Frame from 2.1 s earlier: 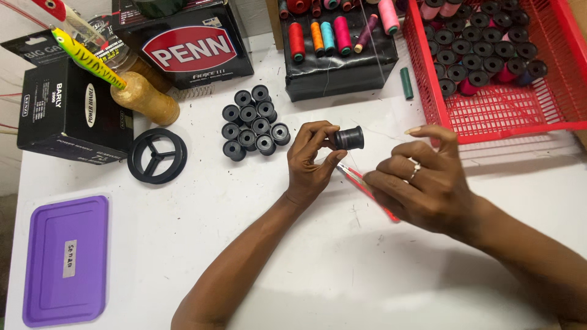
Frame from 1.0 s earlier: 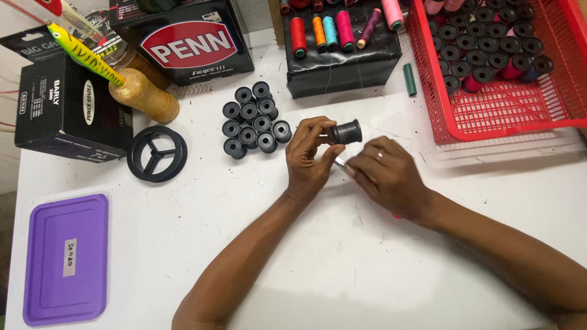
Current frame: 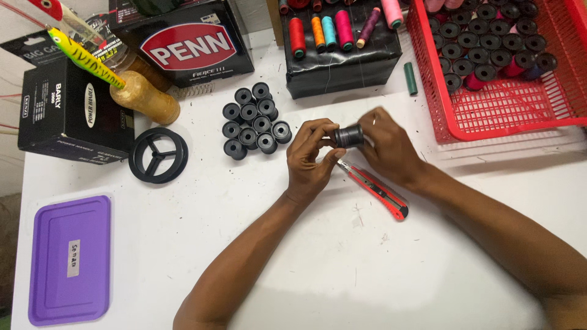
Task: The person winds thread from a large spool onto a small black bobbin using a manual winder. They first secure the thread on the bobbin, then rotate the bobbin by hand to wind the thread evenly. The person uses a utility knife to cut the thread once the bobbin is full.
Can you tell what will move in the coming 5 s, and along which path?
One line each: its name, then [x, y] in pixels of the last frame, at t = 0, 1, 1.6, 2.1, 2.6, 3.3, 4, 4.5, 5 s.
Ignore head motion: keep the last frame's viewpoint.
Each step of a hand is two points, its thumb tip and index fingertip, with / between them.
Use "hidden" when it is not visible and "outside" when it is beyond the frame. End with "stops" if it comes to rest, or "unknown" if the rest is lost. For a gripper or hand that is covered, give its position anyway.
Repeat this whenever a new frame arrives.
small black bobbin with purple thread: [348, 137] [363, 149] [353, 139] [363, 148] [355, 143] [364, 151] [358, 144] [370, 157] [361, 149]
left hand: [343, 148]/[335, 123] [355, 158]/[350, 136] [348, 149]/[339, 127] [359, 159]/[352, 136] [348, 153]/[342, 130] [361, 161]/[353, 136] [351, 154]/[346, 133] [363, 165]/[358, 142] [353, 161]/[347, 137]
right hand: [350, 137]/[355, 138] [357, 79]/[368, 83] [360, 173]/[359, 172] [376, 115]/[382, 119] [358, 136]/[357, 132] [375, 126]/[380, 128] [359, 170]/[365, 172] [378, 127]/[386, 138] [362, 149]/[365, 148]

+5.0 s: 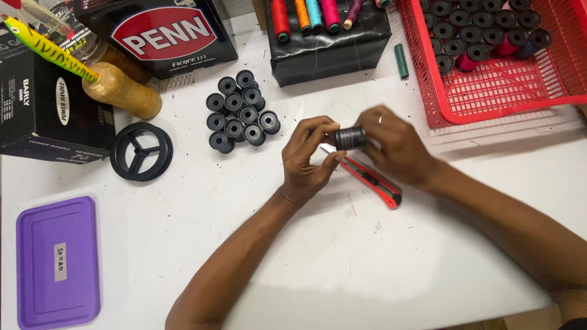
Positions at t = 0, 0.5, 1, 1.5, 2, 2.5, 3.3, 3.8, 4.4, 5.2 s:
right hand: [352, 138]/[355, 137] [375, 165]/[379, 168] [358, 99]/[367, 99] [364, 167]/[366, 169] [355, 90]/[363, 93] [348, 152]/[348, 151] [377, 141]/[395, 137] [345, 100]/[358, 98] [387, 181]/[378, 179] [346, 92]/[351, 91]

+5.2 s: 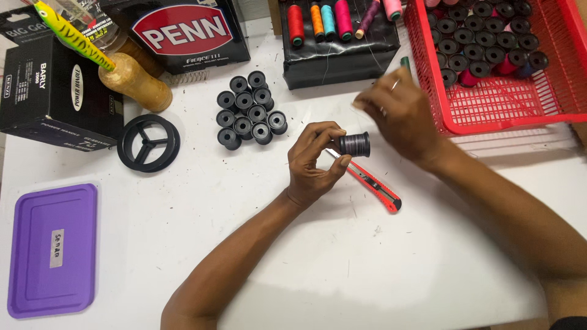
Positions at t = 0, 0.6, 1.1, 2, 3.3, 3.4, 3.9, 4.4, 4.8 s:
small black bobbin with purple thread: [355, 145] [354, 141] [356, 146] [360, 147] [366, 153] [366, 154] [362, 146] [370, 153] [379, 161]
left hand: [348, 155]/[341, 131] [348, 151]/[340, 129] [350, 155]/[344, 132] [356, 156]/[348, 134] [361, 165]/[355, 143] [359, 163]/[354, 145] [356, 158]/[351, 139] [366, 163]/[362, 152] [367, 168]/[367, 166]
right hand: [355, 99]/[359, 98] [383, 181]/[384, 183] [369, 93]/[372, 94] [388, 130]/[396, 135] [395, 142]/[398, 146] [380, 119]/[396, 120] [369, 145]/[370, 141] [395, 169]/[397, 173] [375, 110]/[385, 110]

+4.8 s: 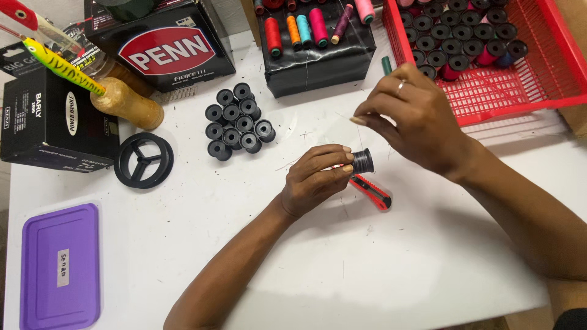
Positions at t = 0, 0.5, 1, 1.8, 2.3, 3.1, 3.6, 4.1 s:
small black bobbin with purple thread: [360, 162] [341, 144] [355, 159] [345, 147] [356, 161] [358, 160] [354, 153] [361, 163]
left hand: [350, 170]/[348, 169] [336, 151]/[336, 150] [348, 169]/[352, 168] [341, 160]/[346, 158] [347, 172]/[353, 175] [349, 171]/[354, 169] [351, 170]/[340, 133] [357, 174]/[355, 147]
right hand: [352, 114]/[361, 112] [356, 171]/[356, 170] [364, 138]/[370, 139] [369, 175]/[368, 174] [352, 132]/[353, 132] [359, 151]/[363, 148] [361, 148]/[363, 148] [359, 120]/[365, 116]

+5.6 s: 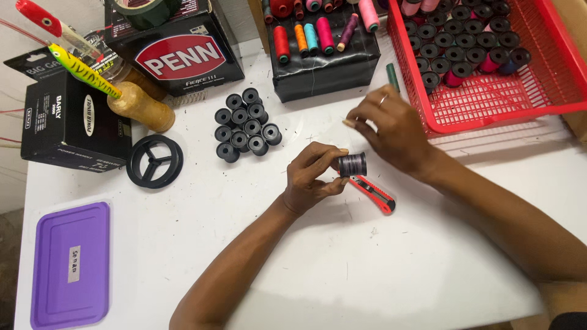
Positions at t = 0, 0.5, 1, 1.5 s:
small black bobbin with purple thread: [352, 165] [338, 149] [343, 153] [347, 158]
left hand: [351, 175]/[345, 151] [338, 158]/[329, 138] [340, 160]/[334, 141] [345, 167]/[338, 145]
right hand: [346, 118]/[349, 118] [353, 190]/[350, 187] [371, 182]/[378, 183] [342, 100]/[352, 99]

